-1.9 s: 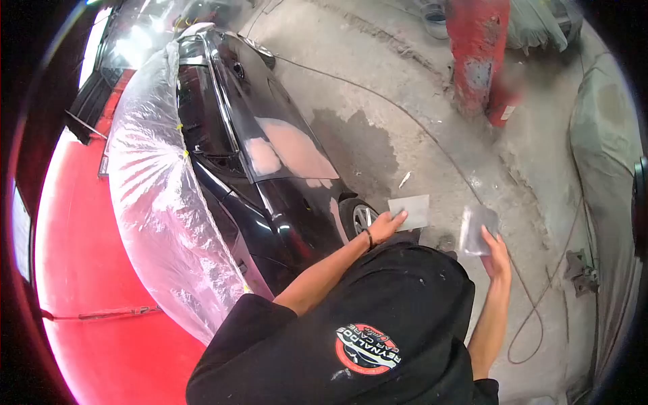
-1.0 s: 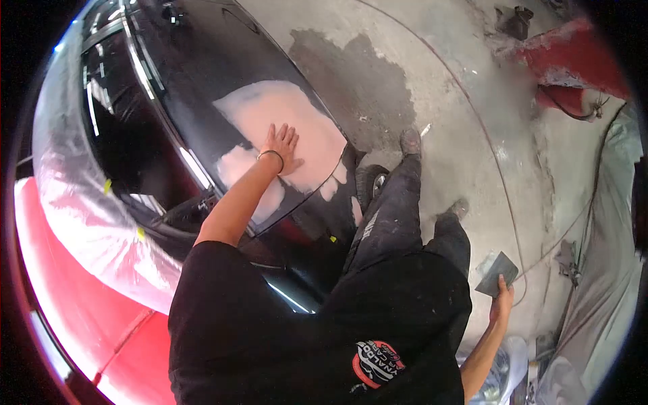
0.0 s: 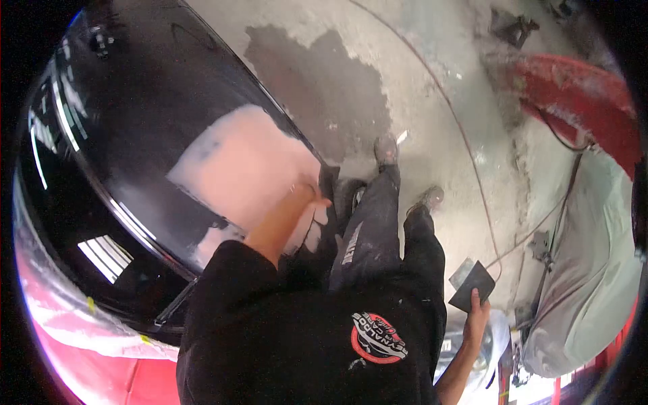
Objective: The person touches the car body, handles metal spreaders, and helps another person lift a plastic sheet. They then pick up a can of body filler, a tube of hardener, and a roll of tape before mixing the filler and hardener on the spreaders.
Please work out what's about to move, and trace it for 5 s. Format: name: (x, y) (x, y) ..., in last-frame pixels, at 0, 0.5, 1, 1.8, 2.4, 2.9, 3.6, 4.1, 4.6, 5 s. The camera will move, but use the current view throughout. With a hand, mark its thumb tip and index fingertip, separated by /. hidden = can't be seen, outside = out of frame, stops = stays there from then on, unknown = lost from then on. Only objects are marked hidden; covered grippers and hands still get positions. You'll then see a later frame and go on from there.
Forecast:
large metal spreader: (472, 287) (491, 220) hidden hidden hidden hidden hidden hidden hidden hidden
small metal spreader: (462, 274) (495, 221) outside hidden hidden hidden hidden hidden hidden hidden
left hand: (327, 201)/(314, 184) (386, 229)/(388, 222) unknown
right hand: (477, 290)/(475, 288) (490, 235)/(496, 213) unknown

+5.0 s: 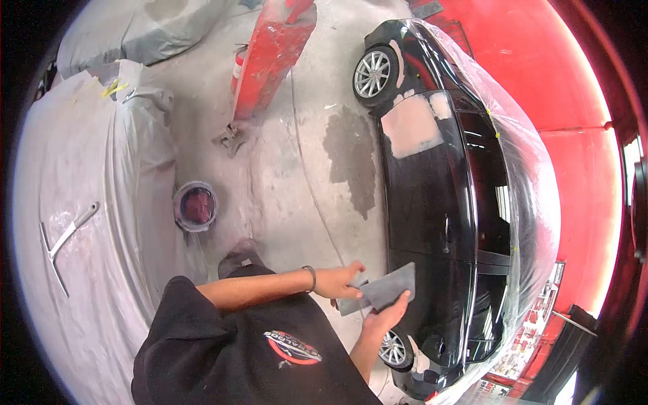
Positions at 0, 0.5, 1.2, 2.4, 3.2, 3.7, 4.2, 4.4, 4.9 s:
large metal spreader: (390, 287) (375, 237) (278, 197) (364, 150) (374, 126) (406, 94) (373, 99) (369, 98) (374, 94)
small metal spreader: (353, 297) hidden hidden (370, 147) (382, 123) (405, 96) (395, 92) (392, 94) (395, 107)
left hand: (359, 298)/(362, 272) (377, 239)/(373, 240) (280, 187)/(277, 200) (364, 146)/(363, 154) (377, 123)/(373, 129) (407, 90)/(400, 94) (374, 95)/(368, 101) (371, 95)/(366, 100) (375, 90)/(371, 96)
right hand: (408, 292)/(401, 285) (366, 254)/(364, 246) (411, 171)/(408, 162) (394, 124)/(387, 117) (401, 117)/(401, 124) (408, 96)/(399, 101) (397, 89)/(393, 92) (393, 91)/(390, 95) (398, 103)/(397, 109)

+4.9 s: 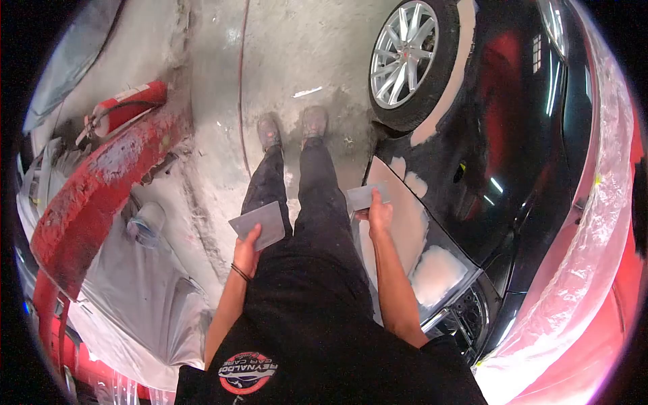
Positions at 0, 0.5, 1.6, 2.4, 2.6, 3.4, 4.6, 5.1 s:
large metal spreader: (258, 226) (264, 221) (255, 222) (244, 220) (241, 215) (362, 295) (528, 295) outside
small metal spreader: (366, 196) (379, 185) (373, 175) (384, 177) (374, 186) (493, 255) outside (365, 404)
left hand: (258, 225)/(259, 221) (264, 222)/(264, 217) (256, 222)/(256, 217) (245, 221)/(245, 215) (242, 215)/(244, 210) (371, 338)/(422, 244) (540, 307)/(530, 210) outside/(430, 398)
right hand: (375, 191)/(369, 199) (387, 180)/(376, 187) (381, 171)/(371, 176) (392, 178)/(382, 184) (383, 184)/(374, 189) (530, 272)/(513, 203) outside/(552, 365) outside/(383, 388)

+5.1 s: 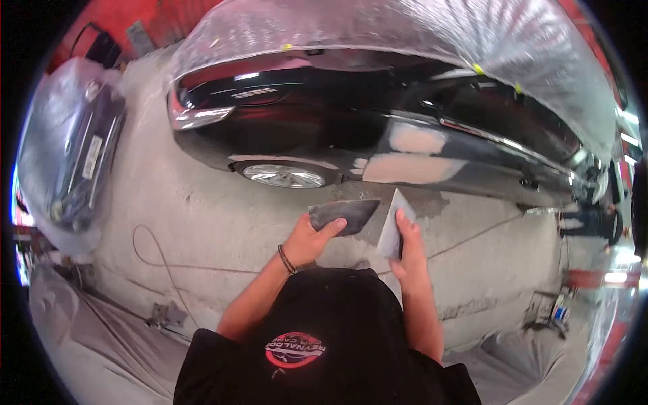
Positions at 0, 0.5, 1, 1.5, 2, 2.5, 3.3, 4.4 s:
large metal spreader: (342, 216) (484, 253) (523, 289) (555, 290) (568, 284) (576, 280) hidden hidden
small metal spreader: (396, 224) (499, 256) (549, 288) (554, 300) (566, 292) (573, 286) (583, 301) hidden
left hand: (343, 221)/(347, 210) (472, 265)/(471, 251) (528, 285)/(522, 283) (557, 288)/(556, 287) (522, 264)/(516, 260) (579, 278)/(575, 280) (559, 256)/(556, 253) (587, 281)/(583, 277)
right hand: (398, 214)/(392, 213) (494, 249)/(490, 246) (555, 291)/(550, 281) (557, 296)/(552, 298) (506, 319)/(501, 318) (575, 286)/(571, 285) (583, 306)/(582, 302) (566, 308)/(564, 311)

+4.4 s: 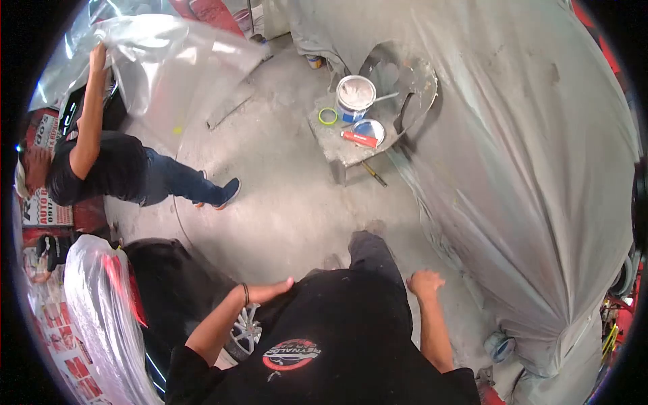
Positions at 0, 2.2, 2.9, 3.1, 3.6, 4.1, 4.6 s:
large metal spreader: hidden hidden (227, 188) (227, 173) (230, 165) (232, 157) (203, 185)
left hand: (292, 279)/(292, 288) (304, 172)/(302, 174) (229, 187)/(234, 190) (230, 176)/(235, 179) (240, 175)/(244, 175) (232, 160)/(239, 157) (202, 184)/(209, 190)
right hand: (413, 279)/(420, 276) (348, 151)/(344, 153) (277, 142)/(278, 132) (239, 155)/(245, 139) (247, 174)/(253, 167) (245, 159)/(252, 147) (164, 81)/(164, 61)

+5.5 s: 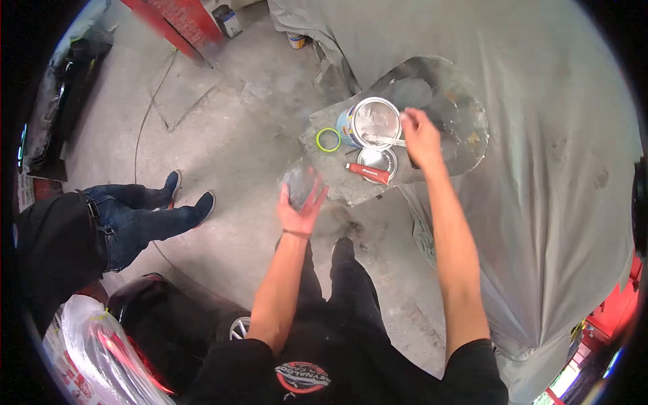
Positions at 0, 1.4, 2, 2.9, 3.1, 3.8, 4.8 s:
large metal spreader: (300, 183) (396, 228) (400, 238) hidden hidden hidden hidden
blue and white can of body filler: (371, 124) (404, 230) (405, 247) (410, 238) stops
red tube of hardener: (369, 173) (369, 173) (369, 173) (369, 173) (369, 173) (355, 205) (409, 238)
round metal can lid: (377, 164) (377, 164) (377, 164) (377, 164) (377, 164) (373, 197) (412, 241)
yellow-green roll of tape: (328, 140) (328, 140) (328, 140) (328, 140) (328, 140) (331, 190) (391, 216)
left hand: (285, 183)/(298, 170) (395, 227)/(399, 231) (402, 236)/(402, 240) (332, 218)/(331, 219) (326, 182)/(318, 170) (335, 202)/(337, 196) (309, 172)/(310, 177)
right hand: (401, 120)/(408, 113) (449, 225)/(435, 225) (428, 240)/(424, 242) (378, 188)/(384, 165) (367, 177)/(367, 146) (370, 211)/(379, 179) (436, 197)/(445, 187)

